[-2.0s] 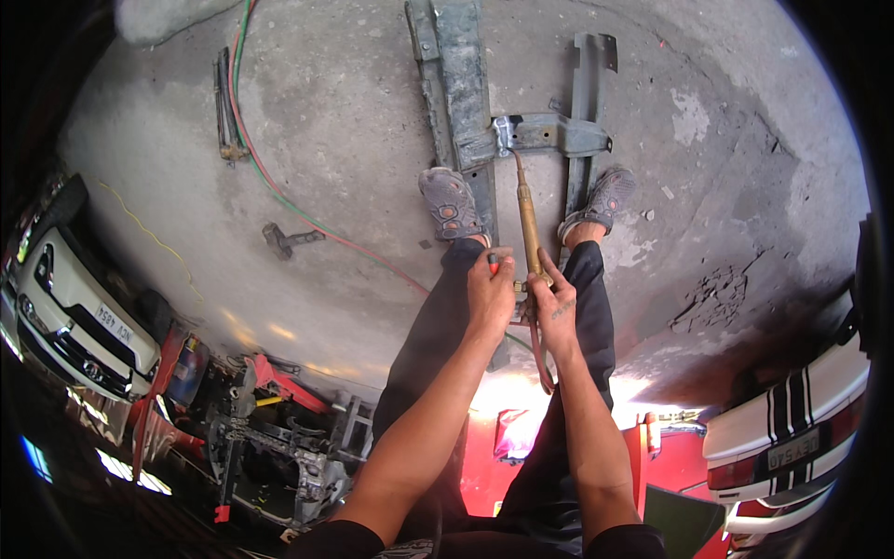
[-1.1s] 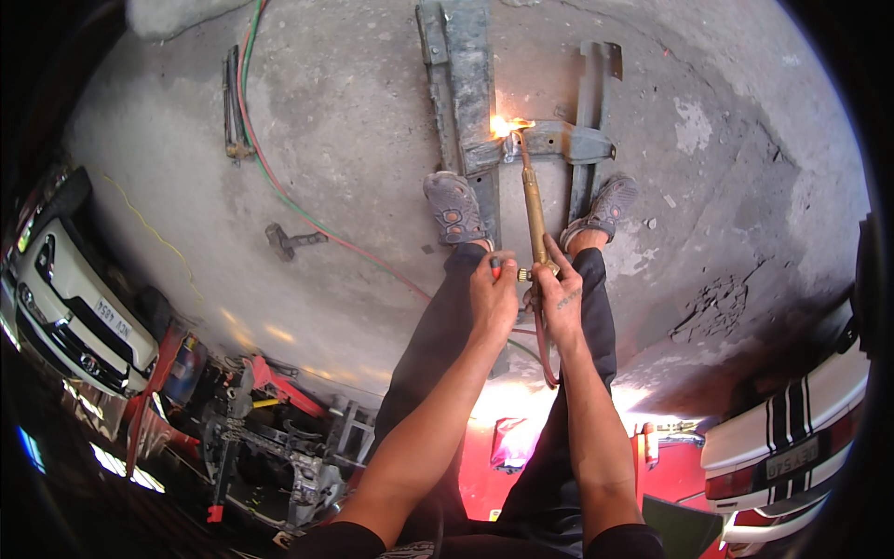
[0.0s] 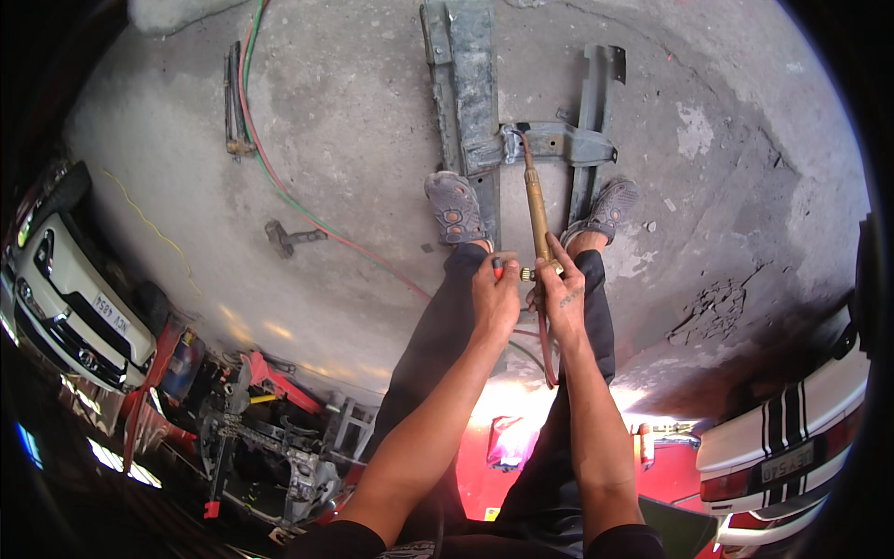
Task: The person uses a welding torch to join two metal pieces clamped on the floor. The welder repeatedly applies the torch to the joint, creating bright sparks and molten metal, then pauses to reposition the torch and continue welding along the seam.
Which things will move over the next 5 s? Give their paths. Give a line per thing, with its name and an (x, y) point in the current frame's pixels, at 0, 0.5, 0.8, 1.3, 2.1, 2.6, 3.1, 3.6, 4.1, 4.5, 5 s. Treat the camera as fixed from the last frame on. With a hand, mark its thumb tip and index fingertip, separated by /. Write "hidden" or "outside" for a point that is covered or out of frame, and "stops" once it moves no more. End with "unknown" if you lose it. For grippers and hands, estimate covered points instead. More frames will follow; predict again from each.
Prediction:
small red lighter: (497, 270) (499, 268) (500, 267) (501, 266) (501, 268) (505, 273) (510, 280) stops
left hand: (512, 262)/(513, 256) (514, 261)/(515, 255) (514, 260)/(516, 254) (517, 259)/(518, 253) (515, 260)/(516, 256) (521, 267)/(525, 266) (527, 274)/(532, 275) (527, 273)/(530, 279) (528, 277)/(531, 272) stops
right hand: (543, 258)/(548, 238) (542, 253)/(547, 234) (541, 248)/(548, 233) (540, 251)/(547, 235) (548, 266)/(553, 241) (547, 269)/(552, 243) stops

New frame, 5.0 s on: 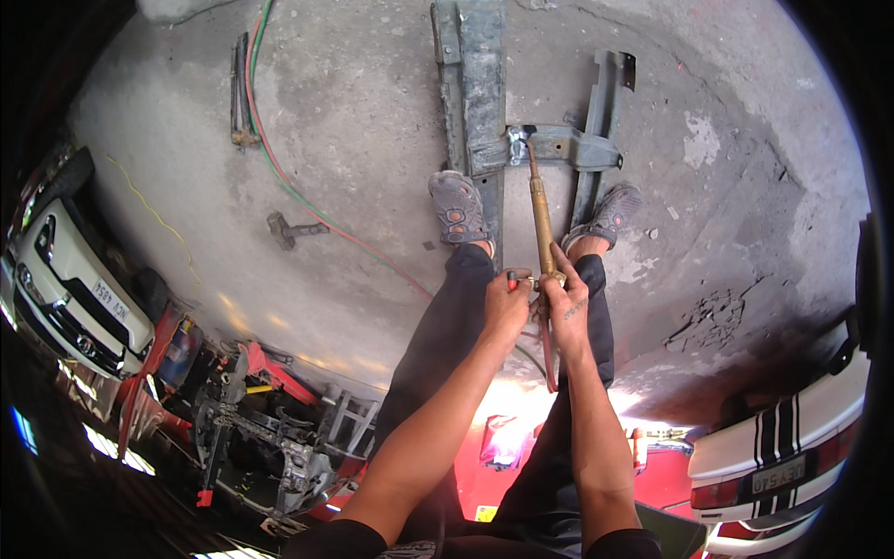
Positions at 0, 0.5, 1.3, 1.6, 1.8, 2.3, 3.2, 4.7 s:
brass gas welding torch: (543, 236) (540, 240) (538, 242) (536, 245) (536, 247) (536, 248) (542, 231) (533, 253)
small red lighter: (511, 282) (511, 283) (515, 281) (516, 283) (517, 284) (516, 285) (503, 269) (492, 277)
left hand: (527, 281)/(529, 274) (527, 281)/(530, 276) (534, 277)/(539, 273) (535, 280)/(538, 277) (536, 281)/(538, 280) (534, 283)/(537, 281) (520, 258)/(517, 261) (509, 273)/(502, 280)
right hand: (548, 279)/(553, 251) (542, 285)/(549, 256) (538, 286)/(545, 260) (537, 287)/(545, 262) (536, 290)/(544, 266) (537, 292)/(545, 267) (540, 261)/(547, 244) (533, 294)/(535, 273)

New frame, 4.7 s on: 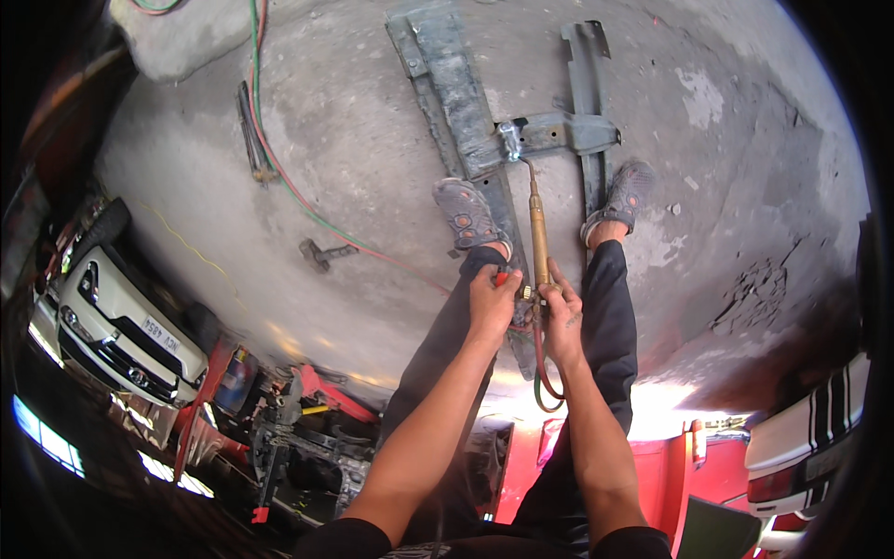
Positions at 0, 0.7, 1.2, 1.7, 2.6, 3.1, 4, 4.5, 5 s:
left hand: (517, 270)/(511, 278) (527, 282)/(521, 292) (524, 284)/(522, 284) (521, 286)/(519, 282) (524, 291)/(522, 286) (522, 288)/(520, 283) stops

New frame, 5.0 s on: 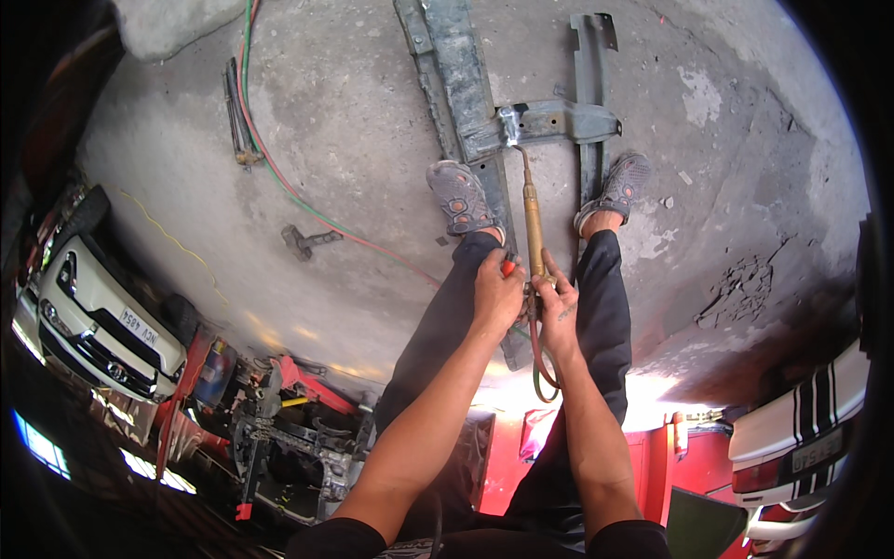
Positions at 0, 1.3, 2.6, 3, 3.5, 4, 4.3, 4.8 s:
left hand: (518, 269)/(515, 263) (521, 267)/(519, 261) (522, 275)/(518, 271) (533, 271)/(529, 273) stops
right hand: (537, 280)/(543, 256) (538, 278)/(543, 255) (555, 277)/(549, 256) stops

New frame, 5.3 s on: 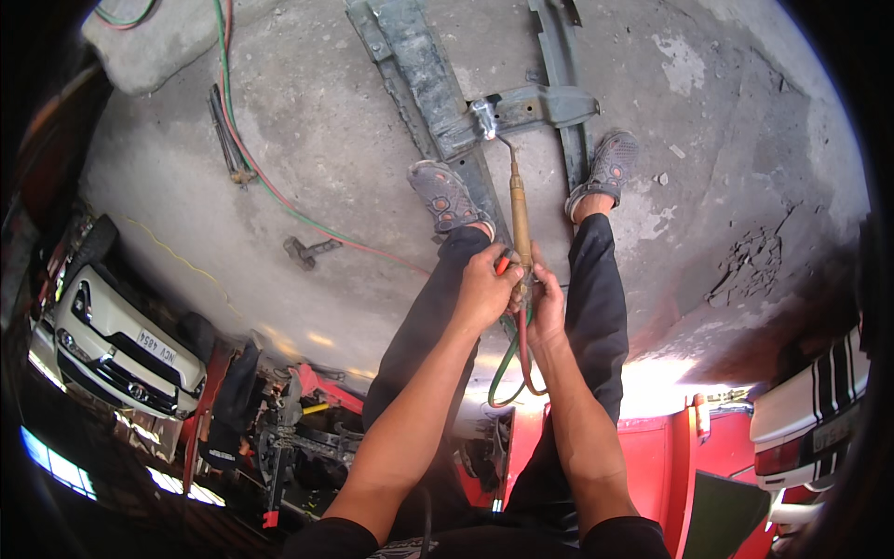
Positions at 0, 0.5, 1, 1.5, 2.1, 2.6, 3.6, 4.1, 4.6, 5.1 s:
brass gas welding torch: (521, 228) (520, 227) (521, 228) (521, 227) (519, 227) (522, 226) (521, 220) (520, 217) (519, 213) (518, 207)
left hand: (520, 267)/(517, 268) (518, 268)/(517, 264) (518, 270)/(518, 265) (517, 268)/(516, 264) (515, 270)/(514, 267) (513, 264)/(512, 262) (510, 265)/(507, 255) (508, 264)/(506, 255) (508, 261)/(506, 252) (505, 256)/(504, 247)
right hand: (538, 267)/(528, 246) (537, 266)/(524, 243) (536, 267)/(526, 245) (536, 265)/(527, 244) (535, 268)/(527, 246) (539, 265)/(534, 244) (533, 264)/(535, 241) (530, 262)/(533, 241) (528, 257)/(533, 235) (522, 249)/(532, 225)

